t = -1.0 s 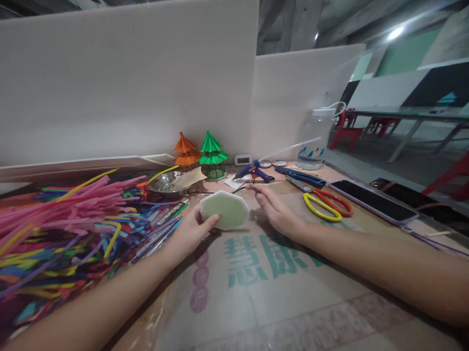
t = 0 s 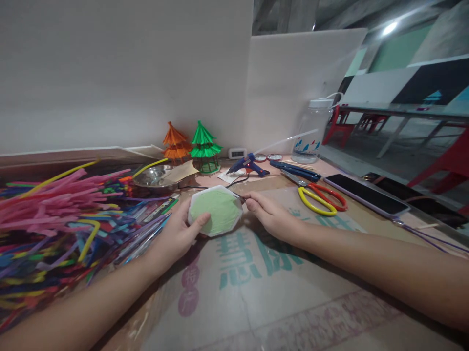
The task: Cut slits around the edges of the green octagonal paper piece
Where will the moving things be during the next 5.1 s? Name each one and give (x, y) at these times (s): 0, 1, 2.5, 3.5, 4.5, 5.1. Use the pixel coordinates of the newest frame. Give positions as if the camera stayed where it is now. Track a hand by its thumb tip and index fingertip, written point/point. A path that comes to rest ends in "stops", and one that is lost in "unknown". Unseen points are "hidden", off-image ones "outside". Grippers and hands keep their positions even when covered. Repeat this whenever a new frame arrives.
green octagonal paper piece with white border: (215, 211) (218, 214) (222, 220) (227, 224) (224, 218) (214, 207)
small dark thread snips: (240, 198) (241, 198) (240, 201) (241, 202) (248, 193) (245, 194)
left hand: (211, 211)/(209, 197) (210, 217)/(209, 207) (213, 222)/(212, 208) (215, 228)/(215, 209) (217, 221)/(214, 208) (215, 212)/(212, 202)
right hand: (245, 201)/(239, 206) (244, 203)/(243, 209) (244, 204)/(243, 211) (243, 203)/(241, 210) (250, 191)/(245, 201) (247, 198)/(241, 199)

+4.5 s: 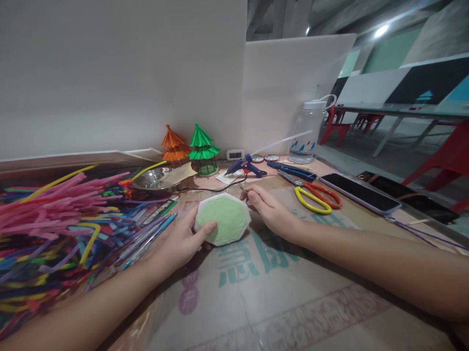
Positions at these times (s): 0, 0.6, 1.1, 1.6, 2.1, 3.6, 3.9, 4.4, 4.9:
green octagonal paper piece with white border: (223, 218) (213, 208) (221, 216) (214, 205) (217, 212) (219, 215) stops
left hand: (215, 221)/(213, 209) (213, 212)/(210, 203) (216, 220)/(213, 212) (213, 211)/(207, 196) (214, 213)/(208, 200) (214, 220)/(208, 203) (215, 225)/(211, 210) (218, 223)/(214, 209) (215, 219)/(212, 208)
right hand: (247, 192)/(242, 201) (244, 198)/(239, 200) (243, 198)/(241, 204) (244, 196)/(240, 205) (244, 198)/(247, 215) (240, 198)/(247, 212) (241, 201)/(246, 213) (241, 198)/(246, 213) (245, 194)/(243, 205)

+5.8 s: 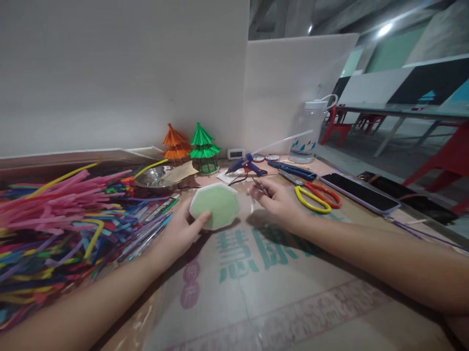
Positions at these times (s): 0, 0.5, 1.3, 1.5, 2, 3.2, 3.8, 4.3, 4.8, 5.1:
green octagonal paper piece with white border: (215, 207) (218, 210) (218, 208) (217, 208) (219, 211) (222, 215) (225, 219) (221, 210) (220, 209) (218, 206)
small dark thread snips: (261, 187) (252, 202) (241, 197) (241, 196) (240, 197) (241, 197) (240, 198) (247, 188) (249, 194) (248, 188)
left hand: (211, 210)/(207, 198) (212, 215)/(210, 209) (216, 214)/(211, 205) (215, 213)/(211, 204) (216, 215)/(213, 206) (218, 220)/(217, 208) (223, 224)/(220, 213) (220, 216)/(217, 206) (218, 217)/(215, 203) (216, 215)/(212, 202)
right hand: (246, 191)/(250, 196) (239, 206)/(245, 213) (243, 195)/(246, 211) (243, 195)/(244, 211) (242, 196)/(247, 211) (242, 195)/(247, 211) (241, 198)/(244, 210) (246, 188)/(241, 179) (244, 200)/(237, 199) (251, 188)/(253, 196)

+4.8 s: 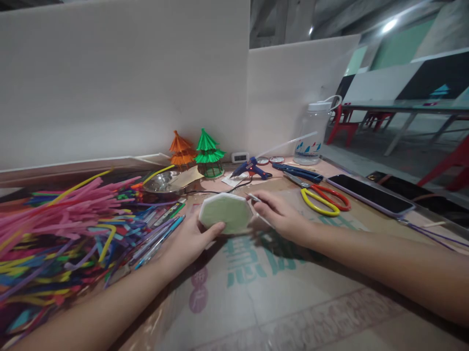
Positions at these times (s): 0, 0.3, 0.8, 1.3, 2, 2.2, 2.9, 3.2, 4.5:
green octagonal paper piece with white border: (226, 214) (223, 210) (220, 208) (228, 222) (227, 217) (234, 221) (225, 210) stops
small dark thread snips: (254, 198) (252, 192) (259, 191) (247, 199) (261, 204) (266, 203) (254, 194) (249, 203) (250, 201)
left hand: (224, 222)/(220, 207) (222, 219)/(217, 206) (221, 215)/(217, 204) (215, 214)/(209, 200) (220, 226)/(218, 211) (229, 237)/(225, 237) (218, 221)/(216, 213) stops
right hand: (249, 205)/(242, 204) (256, 192)/(258, 200) (254, 196)/(256, 199) (250, 198)/(243, 207) (247, 211)/(250, 214) (251, 205)/(254, 211) (257, 197)/(247, 194) (253, 206)/(242, 202) (255, 201)/(248, 205)

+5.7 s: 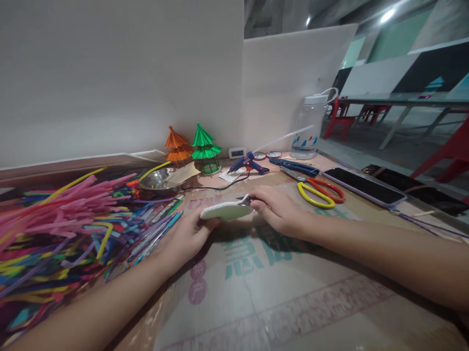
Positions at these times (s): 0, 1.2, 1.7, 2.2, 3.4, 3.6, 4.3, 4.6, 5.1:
small dark thread snips: (245, 200) (248, 188) (246, 194) (244, 196) (246, 199) (244, 201) (245, 197) (241, 199) (243, 201)
right hand: (249, 201)/(244, 204) (252, 190)/(244, 192) (250, 197)/(241, 193) (249, 196)/(242, 198) (248, 201)/(240, 198) (246, 205)/(235, 199) (248, 199)/(241, 197) (246, 206)/(239, 199) (246, 204)/(241, 201)

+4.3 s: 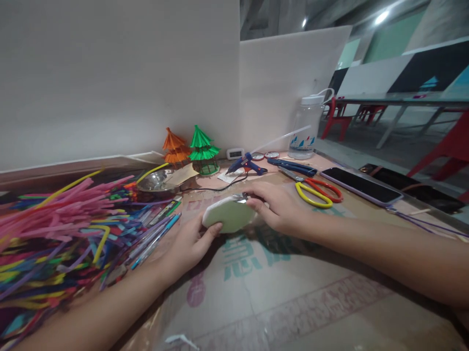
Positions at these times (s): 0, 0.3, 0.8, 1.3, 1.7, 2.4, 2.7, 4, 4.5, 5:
green octagonal paper piece with white border: (229, 214) (229, 216) (229, 215) (225, 212) (219, 208) (214, 203) (214, 202) (217, 208) stops
small dark thread snips: (243, 198) (239, 200) (241, 202) (253, 196) (245, 195) (237, 287) (262, 195) (249, 188) (243, 197) (242, 201)
left hand: (220, 223)/(221, 214) (220, 225)/(225, 216) (220, 225)/(223, 214) (220, 219)/(218, 210) (212, 215)/(210, 201) (210, 205)/(209, 195) (212, 204)/(210, 195) (214, 211)/(210, 200) (208, 214)/(205, 203) (209, 213)/(208, 204)
right hand: (246, 200)/(239, 198) (244, 207)/(237, 200) (244, 205)/(239, 202) (240, 205)/(246, 208) (247, 197)/(239, 199) (235, 280)/(208, 289) (267, 198)/(254, 195) (249, 189)/(239, 197) (246, 199)/(242, 206) (245, 203)/(243, 211)

